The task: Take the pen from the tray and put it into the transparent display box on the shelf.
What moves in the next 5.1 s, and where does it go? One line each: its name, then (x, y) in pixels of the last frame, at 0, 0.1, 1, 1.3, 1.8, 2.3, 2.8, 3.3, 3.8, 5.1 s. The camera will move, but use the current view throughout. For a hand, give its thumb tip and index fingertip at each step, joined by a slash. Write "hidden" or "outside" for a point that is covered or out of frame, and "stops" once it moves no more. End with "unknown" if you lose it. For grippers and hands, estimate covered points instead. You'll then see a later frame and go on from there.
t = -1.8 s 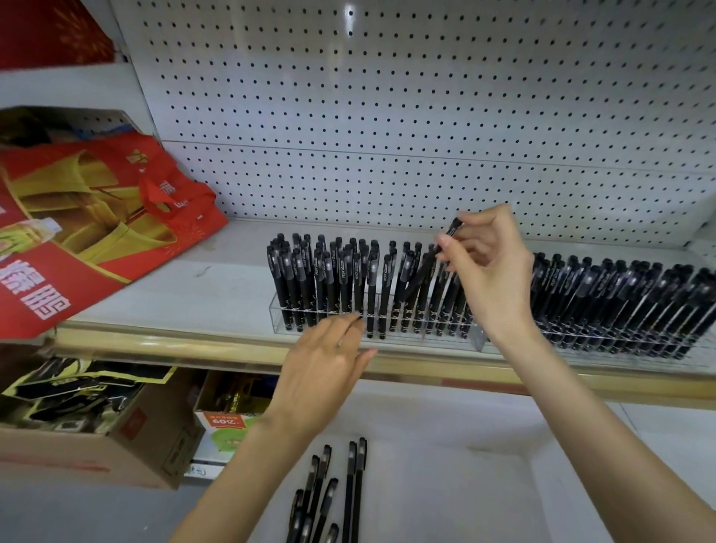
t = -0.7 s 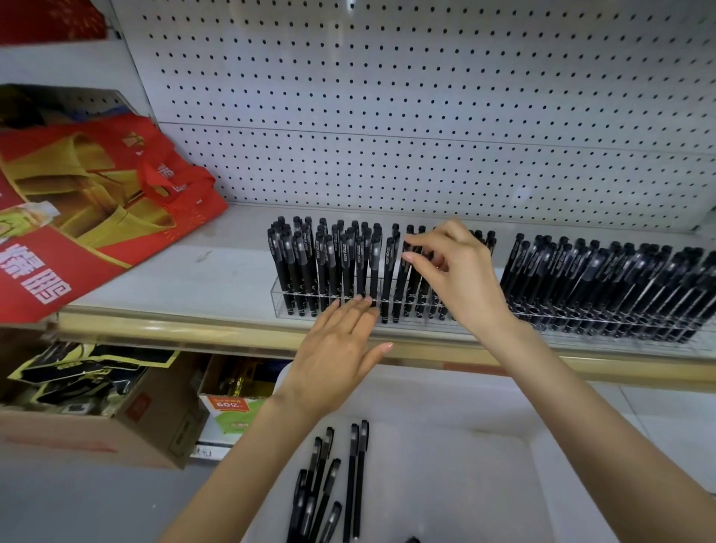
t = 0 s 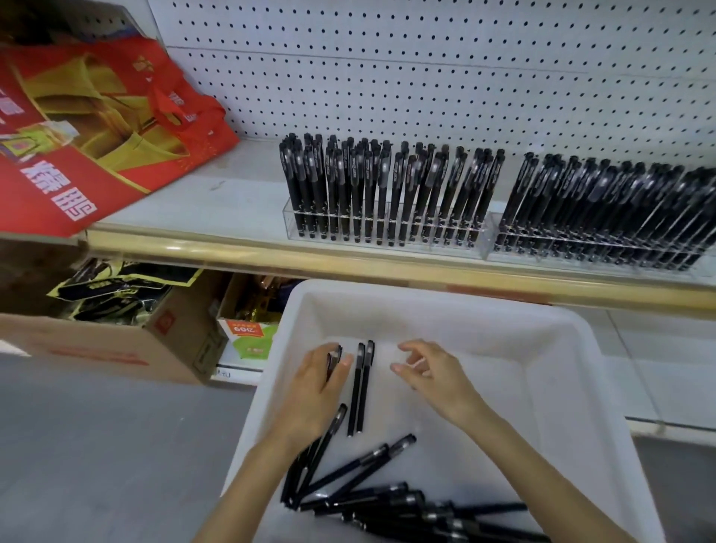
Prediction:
black capped pen: hidden hidden (387, 480) (394, 486) (391, 501) (392, 498) (400, 485) (426, 374) (477, 217) (427, 189)
black capped pen: hidden hidden hidden hidden (360, 499) (358, 497) (355, 483) (374, 342) (377, 239) (365, 238)
left hand: (348, 355)/(342, 339) (347, 374)/(335, 363) (355, 395)/(361, 412) (371, 408)/(380, 440) (382, 491)/(377, 483) (382, 494)/(376, 481) (378, 478)/(373, 473) (387, 333)/(393, 333) (395, 222)/(399, 209) (385, 215)/(380, 205)
right hand: (392, 365)/(395, 349) (383, 381)/(390, 372) (413, 468)/(407, 444) (423, 495)/(424, 473) (422, 495)/(423, 484) (425, 492)/(427, 486) (425, 469)/(425, 469) (446, 358)/(443, 350) (482, 175)/(508, 139) (424, 172)/(436, 152)

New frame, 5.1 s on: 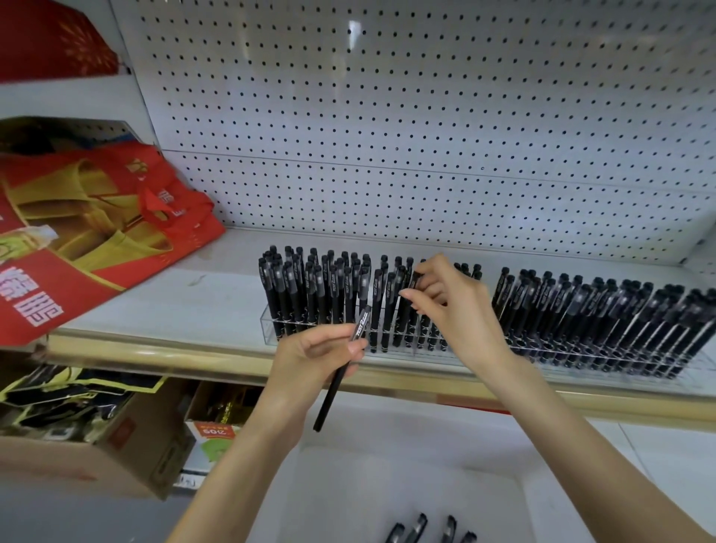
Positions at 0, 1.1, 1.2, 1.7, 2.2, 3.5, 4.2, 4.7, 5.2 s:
black capped pen: (342, 368) (398, 369) (420, 329) (441, 295) (417, 309) hidden hidden hidden hidden
black capped pen: (467, 537) (467, 537) (467, 537) (467, 537) (467, 537) (467, 537) (467, 537) (467, 537) outside
left hand: (363, 348)/(359, 328) (407, 375)/(400, 362) (401, 376)/(398, 367) (377, 383)/(371, 351) (383, 374)/(371, 353) outside outside outside outside
right hand: (403, 292)/(414, 272) (417, 326)/(415, 332) (440, 297)/(435, 294) (451, 271)/(473, 254) (426, 288)/(433, 275) outside/(460, 517) outside/(451, 524) outside/(451, 532) outside

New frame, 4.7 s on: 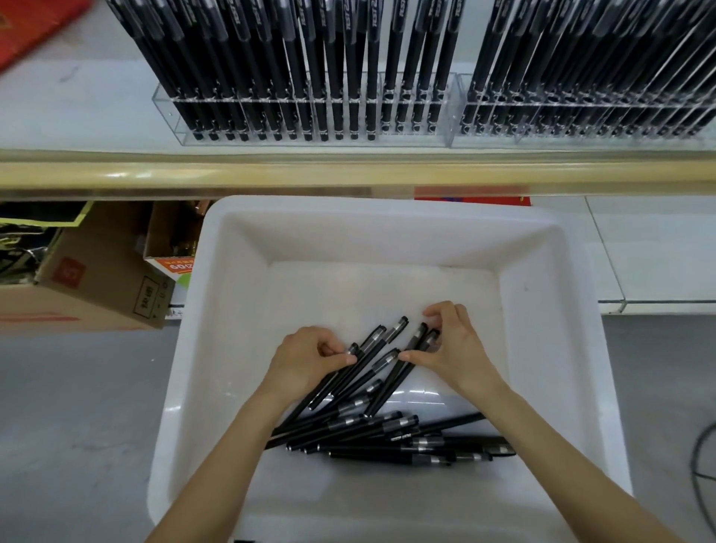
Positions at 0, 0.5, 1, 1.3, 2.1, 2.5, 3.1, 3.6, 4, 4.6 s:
black capped pen: (405, 371) (398, 375) (418, 309) (425, 189) outside (411, 32) (388, 51) hidden hidden hidden
black capped pen: (320, 387) (316, 384) (328, 314) (342, 224) (348, 134) (342, 129) (335, 138) (368, 123) (397, 144) outside
left hand: (356, 359)/(345, 359) (353, 356)/(347, 359) (356, 289)/(355, 279) (375, 181)/(373, 171) (334, 61)/(335, 44) (314, 55)/(322, 37) (323, 64)/(321, 43) (337, 34)/(353, 29) (380, 38)/(401, 34) (393, 126)/(399, 73)
right hand: (398, 355)/(421, 315) (398, 359)/(402, 351) (414, 279)/(419, 279) (414, 173)/(430, 166) outside outside outside (362, 99)/(360, 112) (370, 90)/(366, 107) outside

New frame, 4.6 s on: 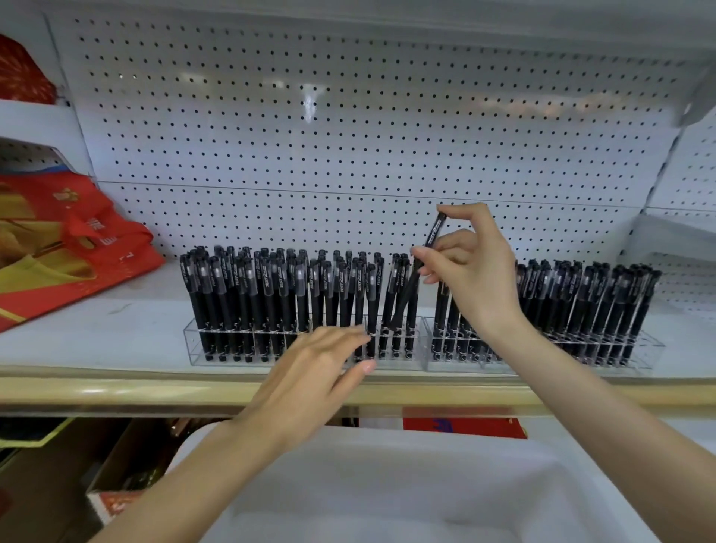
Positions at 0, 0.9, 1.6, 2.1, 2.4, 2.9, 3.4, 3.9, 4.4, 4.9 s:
black capped pen: (417, 270) (389, 310) hidden hidden hidden hidden hidden hidden hidden hidden
black capped pen: outside outside outside outside outside outside outside outside (452, 289) (415, 294)
black capped pen: outside outside outside outside outside outside outside outside (354, 405) (353, 386)
left hand: (375, 356)/(378, 319) (375, 367)/(384, 329) outside/(392, 483) outside outside outside outside (357, 528)/(357, 526) (384, 372)/(383, 350) (358, 338)/(358, 326)
right hand: (414, 245)/(440, 212) (381, 294)/(388, 254) (414, 506)/(400, 422) outside outside outside outside outside/(418, 531) (463, 267)/(488, 234) (419, 265)/(434, 248)

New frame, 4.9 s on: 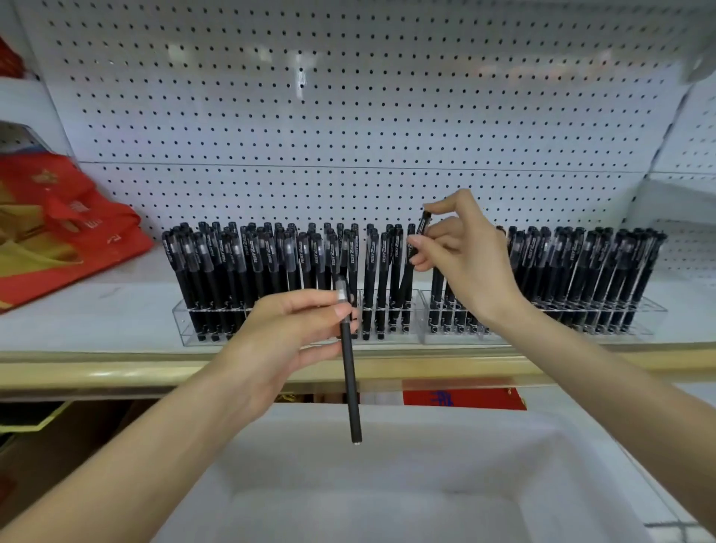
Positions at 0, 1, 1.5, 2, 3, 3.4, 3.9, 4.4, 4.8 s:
black capped pen: (349, 360) (380, 369) (402, 333) (435, 259) (414, 286) (412, 289) hidden hidden hidden
left hand: (351, 311)/(351, 299) (381, 319)/(376, 307) (410, 358)/(417, 347) (384, 332)/(376, 320) (372, 349)/(368, 301) (383, 373)/(376, 315) outside outside outside
right hand: (412, 233)/(428, 214) (389, 277)/(376, 287) (418, 274)/(415, 278) (448, 221)/(475, 200) (419, 249)/(423, 241) (415, 248)/(411, 228) (431, 536)/(422, 509) outside outside

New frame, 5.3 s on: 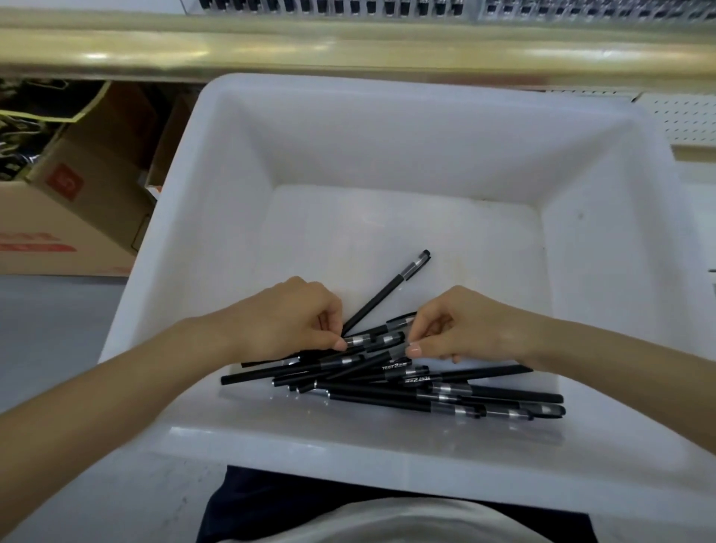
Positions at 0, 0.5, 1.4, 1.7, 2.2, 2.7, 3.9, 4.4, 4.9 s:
black capped pen: (360, 367) (368, 353) (520, 14) outside outside outside hidden hidden hidden
black capped pen: (308, 353) (314, 347) (397, 76) (415, 1) (391, 7) (400, 11) outside outside outside
left hand: (350, 344)/(336, 341) (351, 334)/(343, 332) (426, 66)/(433, 42) outside outside outside outside (498, 22)/(478, 1) outside
right hand: (401, 352)/(409, 355) (404, 337)/(408, 336) outside outside outside outside outside outside outside

